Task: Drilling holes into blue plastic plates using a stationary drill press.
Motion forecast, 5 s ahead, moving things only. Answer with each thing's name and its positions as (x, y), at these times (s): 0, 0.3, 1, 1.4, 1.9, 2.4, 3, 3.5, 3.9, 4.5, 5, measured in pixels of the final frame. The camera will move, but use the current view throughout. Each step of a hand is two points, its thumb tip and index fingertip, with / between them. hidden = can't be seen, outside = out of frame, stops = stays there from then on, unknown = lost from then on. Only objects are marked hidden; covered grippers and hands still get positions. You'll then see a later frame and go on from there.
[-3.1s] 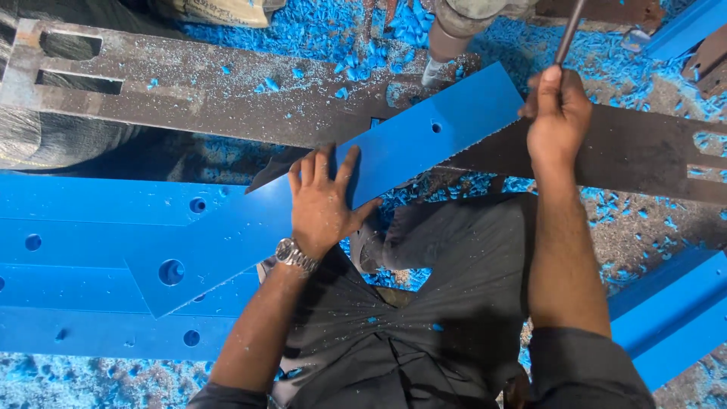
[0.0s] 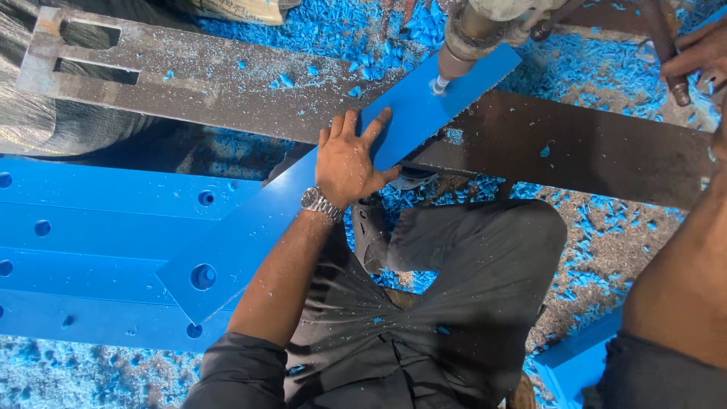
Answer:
metal drill press feed handle: hidden (661, 17) (625, 17) (622, 23) (628, 24) (628, 27) (627, 32) stops
left hand: (395, 176)/(387, 108) (395, 172)/(386, 106) (398, 170)/(385, 104) (397, 173)/(385, 105) (398, 174)/(379, 104) (399, 173)/(352, 109) (401, 172)/(350, 110) (398, 177)/(346, 116) (378, 204)/(319, 142) (293, 202)/(250, 185) (289, 203)/(248, 189)

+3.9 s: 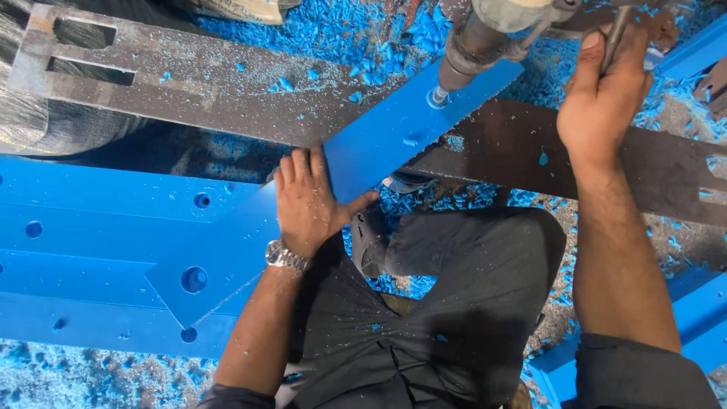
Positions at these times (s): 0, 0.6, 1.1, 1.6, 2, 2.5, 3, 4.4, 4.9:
metal drill press feed handle: (615, 38) (611, 35) (612, 34) (612, 41) (614, 49) (615, 45) (612, 45) (605, 49) (605, 46)
left hand: (375, 202)/(316, 141) (291, 200)/(247, 184) (286, 202)/(245, 189) (285, 200)/(244, 185) (271, 187)/(241, 208) (260, 179)/(239, 207) (261, 178)/(242, 205) (260, 183)/(238, 213) (262, 185)/(242, 210)
right hand: (593, 41)/(594, 45) (592, 41)/(593, 41) (592, 48)/(592, 48) (591, 48)/(586, 55) (584, 48)/(572, 78) (583, 51)/(570, 74) (582, 53)/(568, 75) (583, 45)/(564, 69) (584, 43)/(564, 68)

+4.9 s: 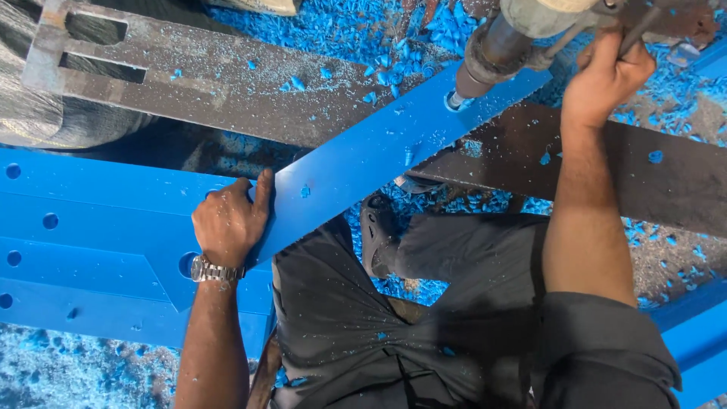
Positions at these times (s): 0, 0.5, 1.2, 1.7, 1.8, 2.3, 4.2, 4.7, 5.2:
blue plastic plate with large holes: (343, 176) (345, 179) (341, 190) (341, 189) (345, 189) (343, 186) (346, 187) (357, 223) (377, 244)
metal drill press feed handle: (637, 31) (639, 31) (637, 51) (645, 49) (644, 44) (640, 39) (633, 75) (633, 75) hidden
left hand: (269, 179)/(250, 204) (268, 182)/(248, 206) (263, 182)/(245, 209) (261, 181)/(243, 205) (262, 184)/(245, 208) (264, 185)/(248, 212) (432, 193)/(414, 117) (434, 249)/(440, 176) (458, 282)/(477, 218)
right hand: (614, 28)/(590, 55) (622, 24)/(596, 54) (628, 33)/(608, 43) (636, 34)/(633, 32) (635, 33)/(637, 26) (629, 36)/(653, 29) outside (577, 215)/(582, 210) (546, 236)/(555, 229)

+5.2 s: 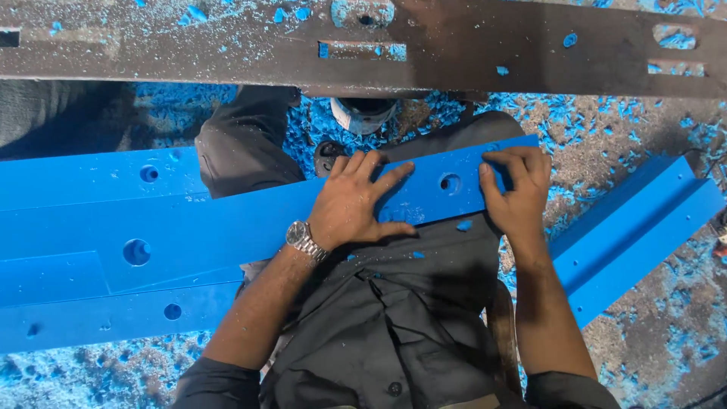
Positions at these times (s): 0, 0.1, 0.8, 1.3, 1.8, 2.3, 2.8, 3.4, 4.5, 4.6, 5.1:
left hand: (406, 232)/(409, 164) (390, 169)/(375, 133) (344, 155)/(330, 139) (347, 156)/(333, 144) (346, 154)/(329, 146) (347, 154)/(331, 157) (348, 156)/(331, 155) (348, 156)/(332, 154) (345, 148)/(329, 158) stops
right hand: (482, 167)/(488, 158) (483, 159)/(487, 157) (461, 199)/(455, 187) (440, 190)/(448, 179) (443, 203)/(448, 189) (392, 189)/(396, 175) (458, 178)/(463, 168) (449, 178)/(464, 176) (474, 131)/(479, 118) (468, 150)/(472, 137) (452, 169)/(459, 158)

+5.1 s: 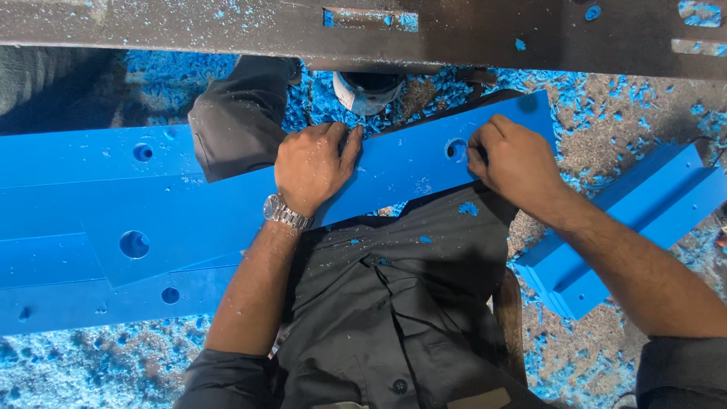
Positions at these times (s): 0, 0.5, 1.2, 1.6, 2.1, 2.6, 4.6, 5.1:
blue plastic plate with large holes: (321, 191) (322, 192) (324, 190) (324, 192) (322, 190) (319, 189) (337, 175) (166, 305)
left hand: (360, 133)/(342, 140) (361, 135)/(343, 140) (361, 135)/(344, 140) (361, 135)/(344, 143) (361, 135)/(344, 145) (364, 137)/(342, 150) (121, 308)/(49, 344) (121, 321)/(113, 320)
right hand: (468, 157)/(476, 146) (473, 159)/(482, 147) (473, 154)/(478, 140) (480, 137)/(483, 125) (473, 154)/(478, 140) (460, 143)/(462, 120) (480, 115)/(486, 114) (309, 271)/(318, 268)

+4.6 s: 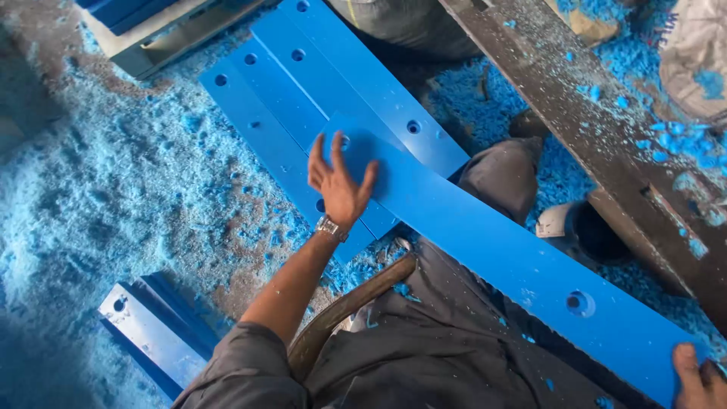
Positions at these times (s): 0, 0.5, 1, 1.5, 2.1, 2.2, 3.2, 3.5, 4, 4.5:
blue plastic plate with large holes: (500, 252) (366, 191) (299, 144) (316, 139) hidden hidden hidden hidden hidden hidden
left hand: (377, 167)/(339, 140) (330, 169)/(314, 163) (321, 169)/(288, 161) (316, 167)/(302, 156) (632, 376)/(651, 370) outside outside outside outside outside
right hand: (673, 339)/(670, 345) (478, 277)/(471, 283) (401, 278)/(402, 258) (425, 290)/(420, 283) outside outside outside outside outside outside

